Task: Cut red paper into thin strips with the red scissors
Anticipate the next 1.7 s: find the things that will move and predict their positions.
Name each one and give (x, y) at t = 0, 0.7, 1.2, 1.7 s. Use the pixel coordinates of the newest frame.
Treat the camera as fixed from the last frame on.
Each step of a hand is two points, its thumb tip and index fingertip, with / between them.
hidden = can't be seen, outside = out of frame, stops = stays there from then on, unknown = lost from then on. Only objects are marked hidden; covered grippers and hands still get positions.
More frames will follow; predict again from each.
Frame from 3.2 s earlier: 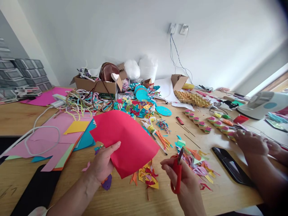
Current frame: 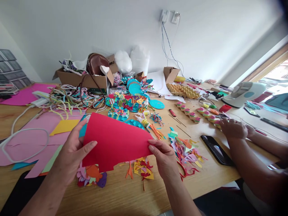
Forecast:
red paper sheet: (115, 141) (119, 154) (119, 147) (127, 145)
left hand: (98, 141)/(87, 121) (93, 155)/(97, 139) (98, 147)/(97, 133) (101, 152)/(100, 146)
right hand: (149, 147)/(151, 142) (161, 150)/(160, 142) (159, 144)/(157, 141) (157, 151)/(155, 148)

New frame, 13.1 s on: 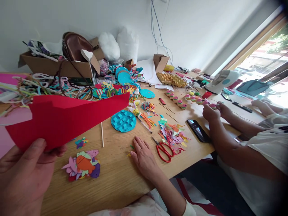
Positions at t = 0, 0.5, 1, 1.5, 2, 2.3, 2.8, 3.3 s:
red paper sheet: hidden hidden (69, 117) (73, 119) (75, 118) (74, 117) (75, 118) (77, 118)
right hand: (130, 154)/(132, 141) (131, 160)/(132, 147) (121, 169)/(121, 151) (121, 175)/(120, 155) (135, 170)/(132, 154) (135, 161)/(135, 152) (135, 156)/(129, 148) (135, 152)/(133, 156)

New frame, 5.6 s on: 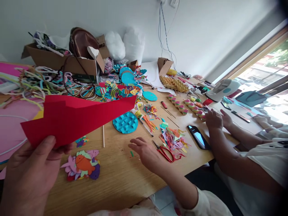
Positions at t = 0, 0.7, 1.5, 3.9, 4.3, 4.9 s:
right hand: (138, 150)/(127, 148) (137, 163)/(127, 156) (136, 170)/(136, 153) (153, 107)/(154, 105) (147, 147)/(140, 145) (144, 160)/(136, 151)

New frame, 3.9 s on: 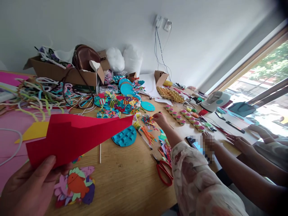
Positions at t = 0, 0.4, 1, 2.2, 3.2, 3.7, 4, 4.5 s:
red paper sheet: hidden (77, 136) (81, 137) (81, 137) (82, 138) (83, 138) (82, 138) hidden
right hand: (151, 118)/(152, 116) (146, 162)/(138, 160) (143, 177)/(134, 167) (138, 178)/(134, 167) (135, 176)/(133, 173) (135, 171)/(133, 175) (138, 169)/(136, 173) (154, 120)/(155, 118)

